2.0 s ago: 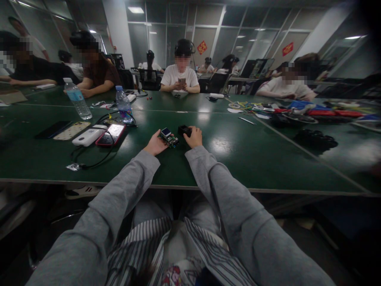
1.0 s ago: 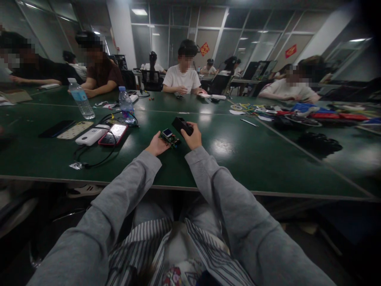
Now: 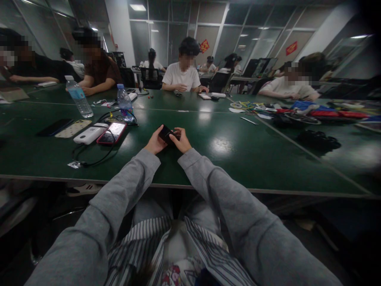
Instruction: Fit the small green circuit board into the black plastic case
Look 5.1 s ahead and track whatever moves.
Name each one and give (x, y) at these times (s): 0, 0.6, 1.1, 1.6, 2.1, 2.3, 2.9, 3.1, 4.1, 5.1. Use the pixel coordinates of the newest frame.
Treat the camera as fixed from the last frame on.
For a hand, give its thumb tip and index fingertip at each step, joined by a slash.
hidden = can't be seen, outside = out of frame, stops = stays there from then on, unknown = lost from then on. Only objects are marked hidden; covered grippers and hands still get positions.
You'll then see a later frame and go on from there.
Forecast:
black plastic case: (168, 135) (171, 135) (174, 131) stops
left hand: (164, 125)/(169, 128) (171, 126)/(172, 130) (174, 133)/(170, 126) stops
right hand: (168, 135)/(174, 129) (171, 134)/(175, 131) (175, 130)/(179, 129) (174, 131)/(179, 129) (176, 131)/(179, 130) (175, 131)/(179, 129) (173, 133)/(178, 130) stops

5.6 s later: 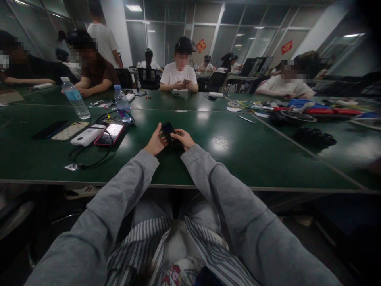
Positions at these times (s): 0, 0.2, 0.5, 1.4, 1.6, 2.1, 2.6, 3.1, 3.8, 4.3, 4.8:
black plastic case: (169, 133) (167, 136) (168, 136) (179, 124) (186, 125) (181, 132) (180, 132) (179, 132) (171, 129) (167, 136) (168, 136)
left hand: (161, 122)/(169, 131) (158, 124)/(167, 132) (158, 124)/(168, 132) (159, 128)/(170, 131) (159, 127)/(169, 131) (159, 128)/(170, 130) (161, 131)/(168, 129) (161, 132)/(166, 129) (156, 127)/(167, 129) (154, 127)/(166, 128) (160, 124)/(166, 129)
right hand: (170, 134)/(173, 131) (169, 136)/(172, 133) (169, 135)/(171, 134) (178, 127)/(184, 118) (185, 126)/(191, 119) (181, 135)/(184, 127) (178, 135)/(182, 128) (180, 137)/(182, 129) (171, 133)/(173, 124) (168, 144)/(168, 130) (173, 130)/(174, 129)

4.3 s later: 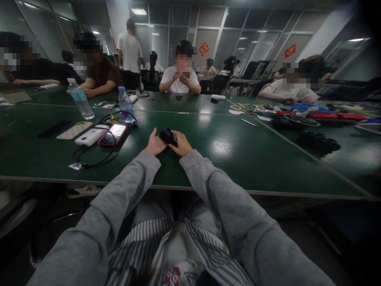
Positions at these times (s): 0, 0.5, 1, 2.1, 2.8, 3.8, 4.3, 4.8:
black plastic case: (169, 137) (170, 138) (171, 138) (176, 136) (178, 132) (172, 138) (171, 138) (172, 135)
left hand: (157, 129)/(168, 130) (162, 126)/(168, 131) (163, 128)/(165, 129) (167, 129)/(173, 132) (169, 132)/(170, 133) (177, 149)/(175, 145) (178, 149)/(176, 145) (171, 144)/(176, 140)
right hand: (170, 145)/(170, 132) (174, 132)/(176, 131) (173, 133)/(174, 133) (181, 128)/(184, 129) (185, 127)/(185, 130) (177, 133)/(178, 136) (175, 135)/(176, 136) (171, 143)/(175, 133)

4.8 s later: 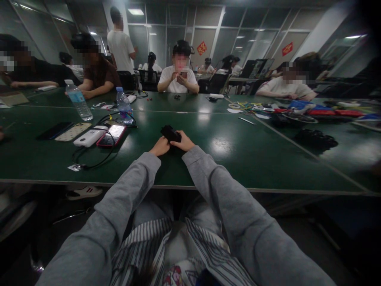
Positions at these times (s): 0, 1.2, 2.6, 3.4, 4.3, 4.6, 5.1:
black plastic case: (171, 134) (172, 128) (183, 132) stops
left hand: (171, 144)/(175, 140) (156, 127)/(168, 130) (159, 123)/(172, 129) (160, 124)/(174, 131) (159, 125)/(171, 131) stops
right hand: (170, 143)/(174, 132) (171, 136)/(178, 122) (182, 137)/(188, 129) stops

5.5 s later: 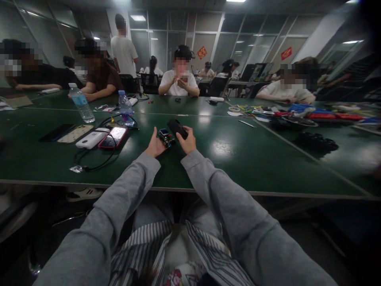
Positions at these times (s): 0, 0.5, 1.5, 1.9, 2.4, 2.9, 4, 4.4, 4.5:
black plastic case: (177, 129) (170, 133) (168, 138) (170, 138) (176, 134) (175, 135) (167, 138) (169, 135) (173, 130)
left hand: (155, 127)/(169, 131) (156, 127)/(170, 131) (163, 127)/(173, 130) (164, 127)/(174, 131) (174, 136)/(172, 132) (173, 136)/(170, 132) (159, 128)/(171, 134) stops
right hand: (177, 133)/(183, 127) (170, 138)/(174, 131) (170, 136)/(174, 135) (170, 138)/(175, 137) (176, 133)/(183, 134) (176, 134)/(183, 135) (166, 141)/(170, 137) (167, 142)/(173, 129) (171, 137)/(179, 123)

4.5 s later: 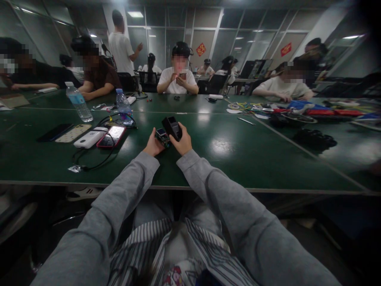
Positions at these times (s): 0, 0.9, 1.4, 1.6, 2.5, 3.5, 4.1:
black plastic case: (172, 129) (179, 134) (177, 127) (169, 131) (166, 138) stops
left hand: (156, 126)/(167, 131) (158, 126)/(167, 130) (156, 127)/(167, 131) (157, 128)/(168, 131) (164, 129)/(167, 132) (168, 131)/(172, 130) (168, 130)/(173, 131)
right hand: (170, 135)/(178, 122) (179, 140)/(184, 129) (175, 132)/(182, 122) (168, 136)/(174, 125) (165, 141)/(167, 132) (169, 138)/(176, 138) (170, 138)/(177, 139)

